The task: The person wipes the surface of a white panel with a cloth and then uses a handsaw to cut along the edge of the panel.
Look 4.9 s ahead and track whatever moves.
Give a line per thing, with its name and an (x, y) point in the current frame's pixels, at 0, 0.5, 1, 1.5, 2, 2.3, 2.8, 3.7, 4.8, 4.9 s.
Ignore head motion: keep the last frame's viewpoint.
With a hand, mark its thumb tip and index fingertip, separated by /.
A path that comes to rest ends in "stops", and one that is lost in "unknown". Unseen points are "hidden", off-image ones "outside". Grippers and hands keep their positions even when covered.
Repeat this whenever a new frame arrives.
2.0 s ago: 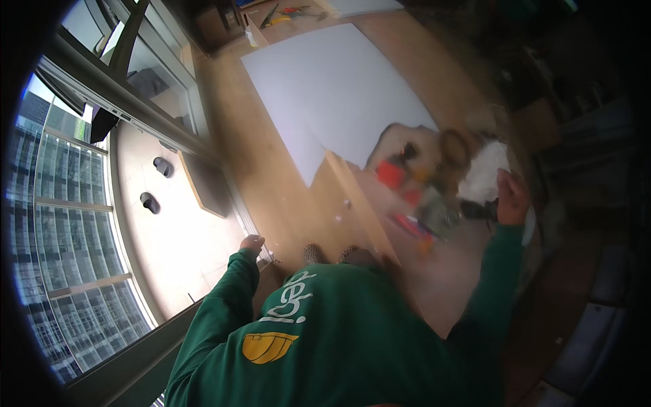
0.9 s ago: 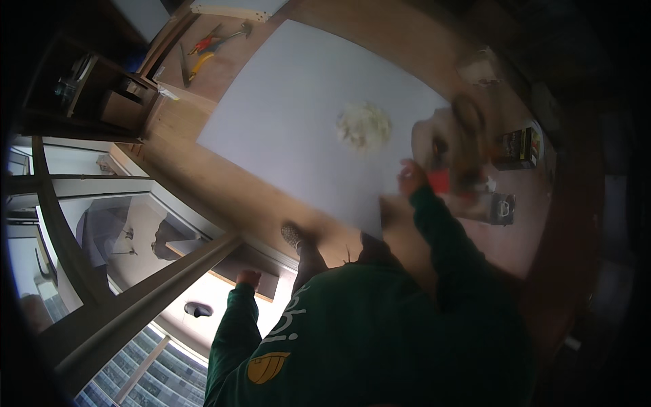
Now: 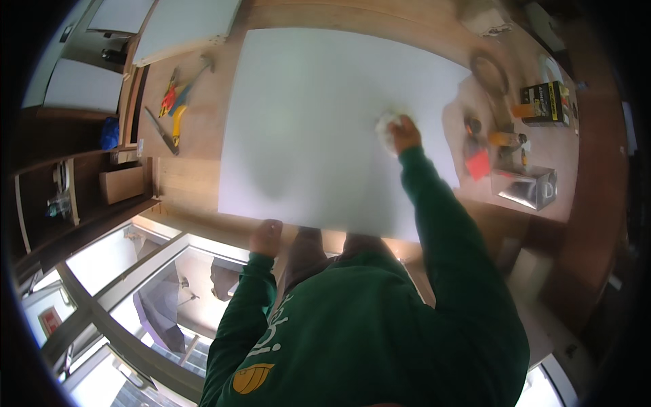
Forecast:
white cloth: (392, 130) (417, 152) (357, 155) (390, 119) (431, 81) (345, 61) (318, 58) (270, 41) (323, 51) (379, 60)
left hand: (278, 223)/(276, 223) (280, 111)/(273, 97) (278, 109)/(269, 90) (276, 110)/(269, 92) (279, 110)/(269, 92) (280, 111)/(269, 93) (273, 115)/(264, 95) unknown
right hand: (390, 124)/(394, 116) (448, 148)/(437, 135) (340, 151)/(367, 140) (379, 114)/(393, 99) (421, 70)/(436, 65) (330, 53)/(343, 39) (304, 55)/(311, 40) (255, 40)/(259, 26) (310, 47)/(315, 33) (369, 56)/(377, 42)

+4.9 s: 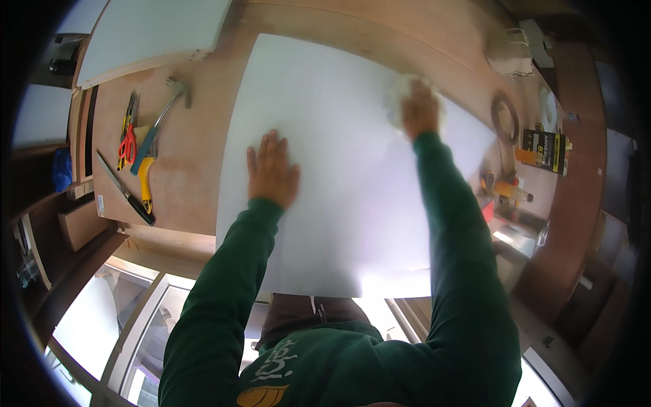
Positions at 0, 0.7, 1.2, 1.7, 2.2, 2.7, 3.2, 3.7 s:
white cloth: (413, 104) (326, 111) (470, 139) (416, 222) (404, 147) (429, 236) (438, 190) (429, 241)
left hand: (292, 166)/(282, 140) (291, 164)/(276, 135) (293, 164)/(275, 134) (287, 164)/(275, 133) (287, 161)/(272, 131) stops
right hand: (402, 98)/(412, 80) (304, 106)/(314, 79) (463, 126)/(476, 120) (405, 213)/(426, 199) (387, 135)/(406, 119) (424, 228)/(443, 223) (433, 177)/(454, 173) (418, 234)/(436, 221)

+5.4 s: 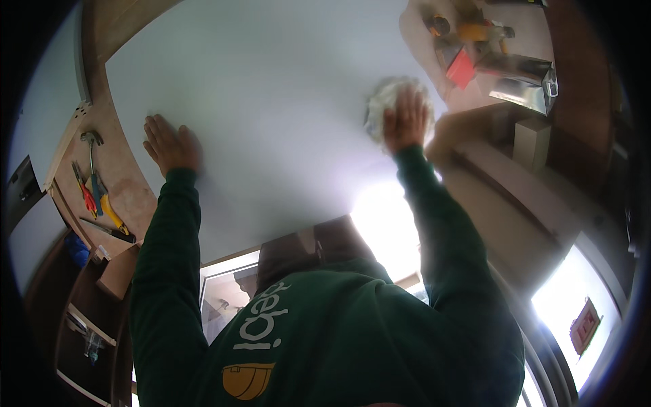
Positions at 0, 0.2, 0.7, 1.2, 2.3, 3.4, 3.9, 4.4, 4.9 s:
white cloth: (399, 113) (319, 120) (368, 119) (323, 153) (260, 178) (196, 204) (195, 198) (194, 205) (192, 199)
left hand: (182, 126)/(155, 114) (184, 125)/(156, 113) (186, 121)/(158, 110) (184, 117)/(157, 106) (199, 240)/(196, 227) (203, 237)/(204, 228) (189, 223)/(189, 213) stops
right hand: (382, 110)/(398, 88) (298, 123)/(311, 93) (350, 126)/(358, 97) (320, 172)/(301, 153) (262, 187)/(240, 174) (203, 213)/(186, 210) (202, 207)/(183, 205) (205, 213)/(186, 216) (194, 204)/(178, 201)

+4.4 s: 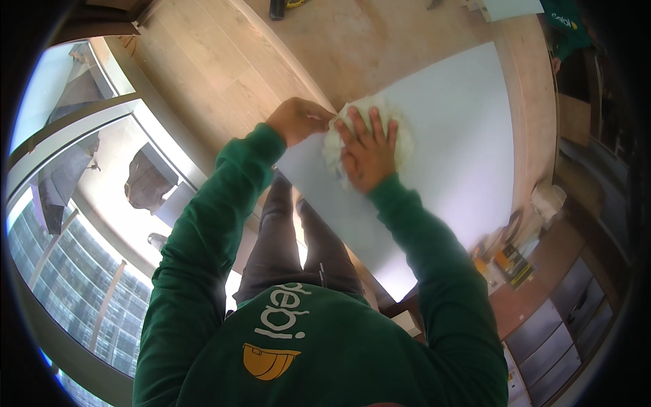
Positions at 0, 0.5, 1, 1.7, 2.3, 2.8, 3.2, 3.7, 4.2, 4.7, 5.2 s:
white cloth: (366, 139) (369, 134) (398, 126) (474, 172) (439, 213) (418, 158) (469, 154) (498, 132) (465, 174) (425, 168) (481, 214)
left hand: (326, 126)/(332, 120) (323, 127)/(327, 120) (316, 133)/(323, 126) (327, 135)/(330, 130) (318, 131)/(321, 126) (417, 107)/(427, 86) (414, 117)/(422, 89) (416, 113)/(426, 85) stops
right hand: (350, 150)/(340, 123) (358, 133)/(356, 108) (380, 117)/(389, 92) (462, 152)/(477, 145) (435, 203)/(454, 197) (407, 148)/(426, 134) (466, 141)/(480, 135) (493, 120)/(504, 115) (460, 163)/(473, 153) (411, 156)/(427, 140) (482, 205)/(492, 206)

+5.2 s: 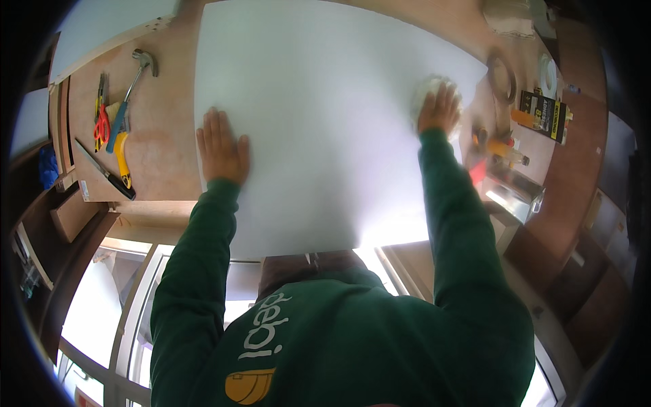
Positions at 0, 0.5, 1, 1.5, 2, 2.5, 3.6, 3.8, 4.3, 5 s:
white cloth: (435, 104) (412, 166) (411, 150) (387, 51) (211, 29) (231, 150) hidden hidden (267, 217) (449, 210)
left hand: (243, 135)/(222, 110) (236, 138)/(213, 114) (239, 138)/(214, 114) (246, 138)/(218, 112) (248, 139)/(221, 113) (224, 140)/(195, 121) (175, 394)/(171, 382) (173, 399)/(177, 387) (220, 215)/(225, 206) (209, 205)/(212, 193)
right hand: (426, 95)/(443, 84) (391, 162)/(405, 143) (384, 142)/(401, 123) (368, 42)/(380, 23) (206, 37)/(204, 15) (243, 148)/(229, 125) (222, 213)/(214, 186) (352, 161)/(367, 139) (254, 202)/(260, 169) (437, 186)/(444, 174)

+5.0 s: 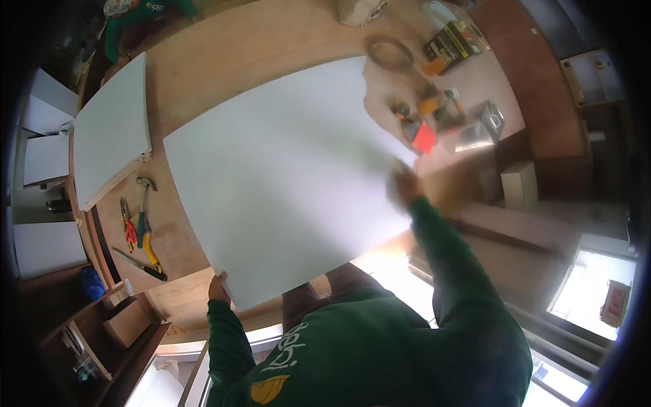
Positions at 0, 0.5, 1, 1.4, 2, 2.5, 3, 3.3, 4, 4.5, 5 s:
white cloth: (402, 183) (376, 88) (377, 109) (377, 109) (377, 109) (377, 109) (377, 109) (377, 109) hidden hidden hidden
narrow black-handled handsaw: (139, 265) (139, 265) (139, 265) (139, 265) (151, 255) (126, 278) (258, 298) (316, 305) (309, 294) (319, 280) (318, 251)
left hand: (223, 273)/(225, 266) (210, 290)/(203, 290) (283, 367)/(275, 360) (226, 324)/(219, 319) (168, 250)/(171, 263) (135, 280)/(143, 285) (219, 310)/(224, 302) (233, 216)/(236, 197) (265, 259)/(282, 247) (239, 188)/(244, 165) unknown
right hand: (393, 174)/(394, 162) (388, 84)/(388, 71) (340, 186)/(336, 183) (324, 232)/(333, 233) (309, 324)/(319, 315) (268, 318)/(273, 311) (223, 297)/(226, 292) (291, 293)/(293, 291) (281, 279)/(283, 279) (299, 286)/(297, 288) (309, 261)/(304, 262)

